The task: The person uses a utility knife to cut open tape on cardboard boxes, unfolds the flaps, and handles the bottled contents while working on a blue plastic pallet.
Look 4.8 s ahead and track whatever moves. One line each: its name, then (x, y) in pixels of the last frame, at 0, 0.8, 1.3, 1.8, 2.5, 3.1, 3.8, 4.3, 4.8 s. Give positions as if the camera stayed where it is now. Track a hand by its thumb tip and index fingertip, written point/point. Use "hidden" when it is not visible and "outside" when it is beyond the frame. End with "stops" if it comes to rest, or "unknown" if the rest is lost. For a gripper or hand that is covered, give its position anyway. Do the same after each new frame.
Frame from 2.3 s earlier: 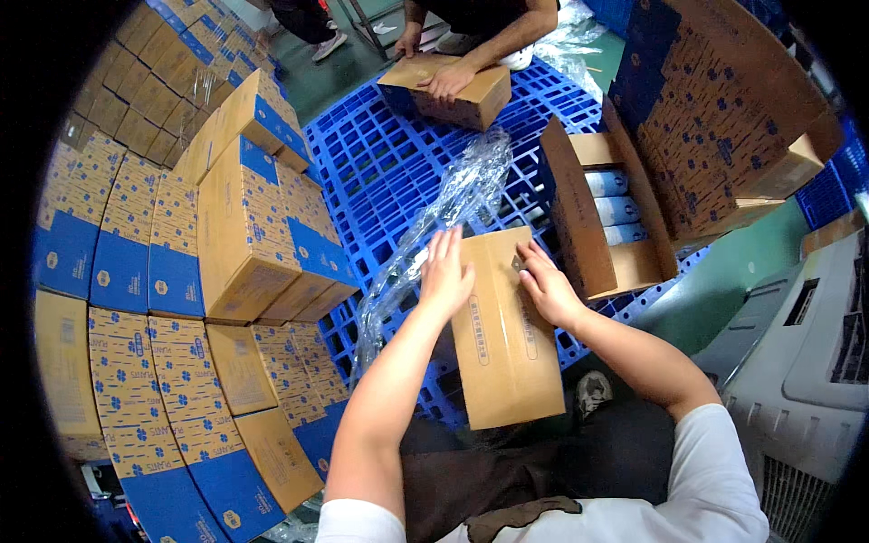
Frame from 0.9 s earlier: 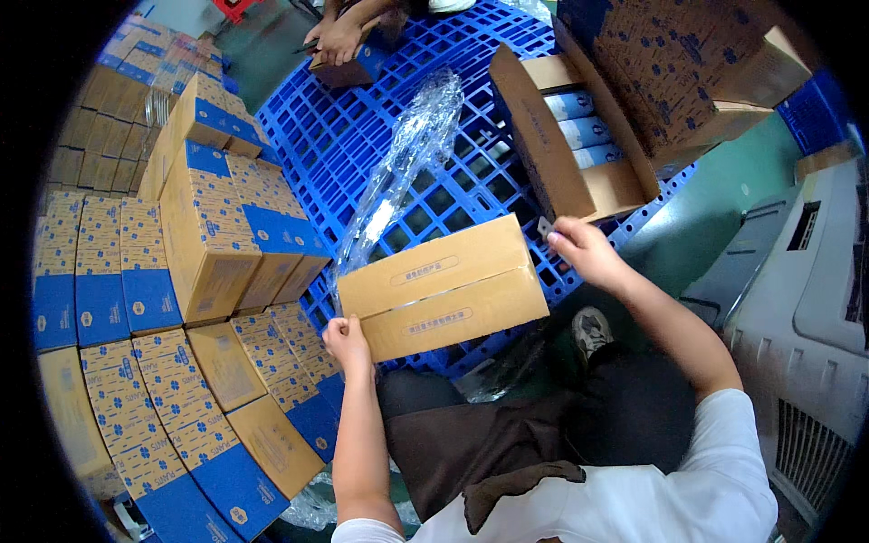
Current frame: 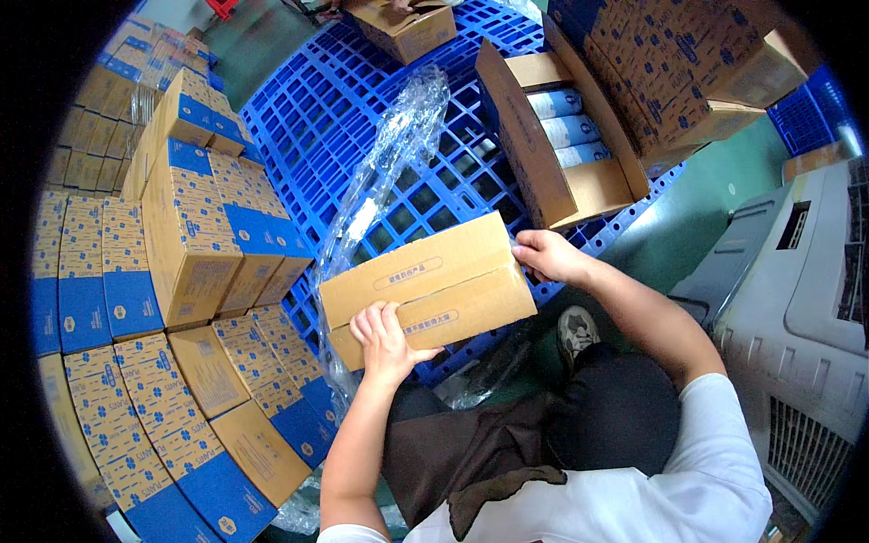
cardboard box of bottles: (426, 289) (422, 301) (416, 240) (565, 119) (575, 112) stops
taped cardboard box: (187, 231) (187, 231) (187, 231) (187, 231) (189, 226) (173, 243) (238, 212) (410, 263) (410, 274)
blue utility knife: (517, 246) (431, 224) (563, 227) (638, 111) (395, 232) (208, 269) (339, 214) (442, 183) (476, 210)
left hand: (437, 351)/(394, 305) (383, 360)/(338, 368) (362, 325)/(331, 280) (532, 94)/(529, 103) (170, 253)/(163, 264) (180, 302)/(167, 326) (239, 290)/(232, 279) (386, 338)/(371, 349) (358, 316)/(330, 316)
right hand: (517, 256)/(522, 266) (448, 253)/(440, 245) (570, 239)/(572, 224) (641, 112)/(642, 99) (379, 251)/(370, 259) (214, 262)/(195, 249) (325, 207)/(322, 206) (422, 189)/(422, 177) (484, 220)/(491, 219)

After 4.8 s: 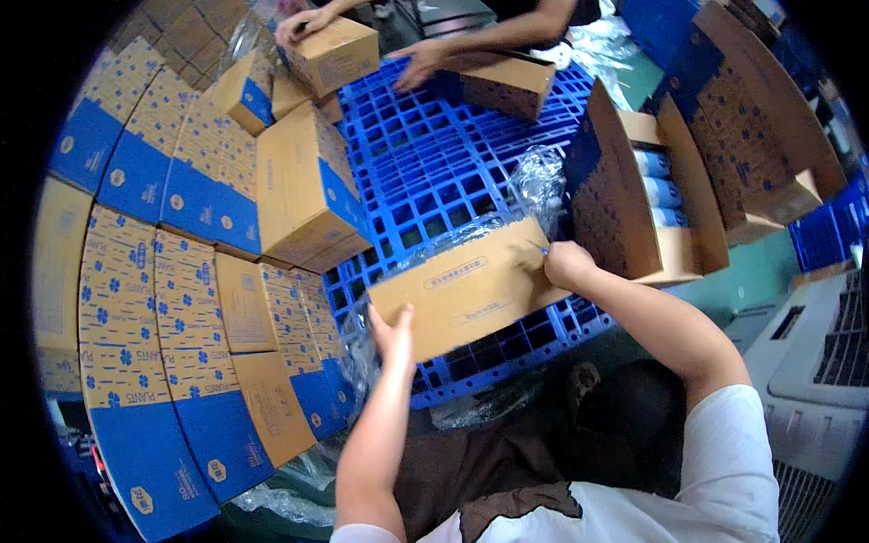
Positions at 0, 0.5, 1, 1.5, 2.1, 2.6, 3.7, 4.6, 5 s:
taped cardboard box: (464, 288) (468, 306) (470, 338) (475, 319) (486, 301) (490, 305) (486, 307) (483, 305) (477, 311)
blue utility knife: (542, 251) (563, 298) (569, 353) (561, 319) (564, 295) (559, 296) (566, 300) (588, 322) (557, 326)
left hand: (408, 309)/(375, 301) (395, 297)/(361, 288) (403, 294)/(371, 284) (502, 379)/(516, 318) (538, 356)/(538, 289) (541, 282)/(553, 275) (547, 285)/(555, 275) (543, 298)/(553, 289) (532, 323)/(537, 302)
right hand: (547, 262)/(551, 263) (561, 297)/(561, 309) (563, 349)/(573, 363) (562, 328)/(569, 341) (563, 298)/(563, 313) (559, 301)/(562, 319) (574, 316)/(571, 304) (582, 335)/(585, 317) (537, 339)/(545, 327)

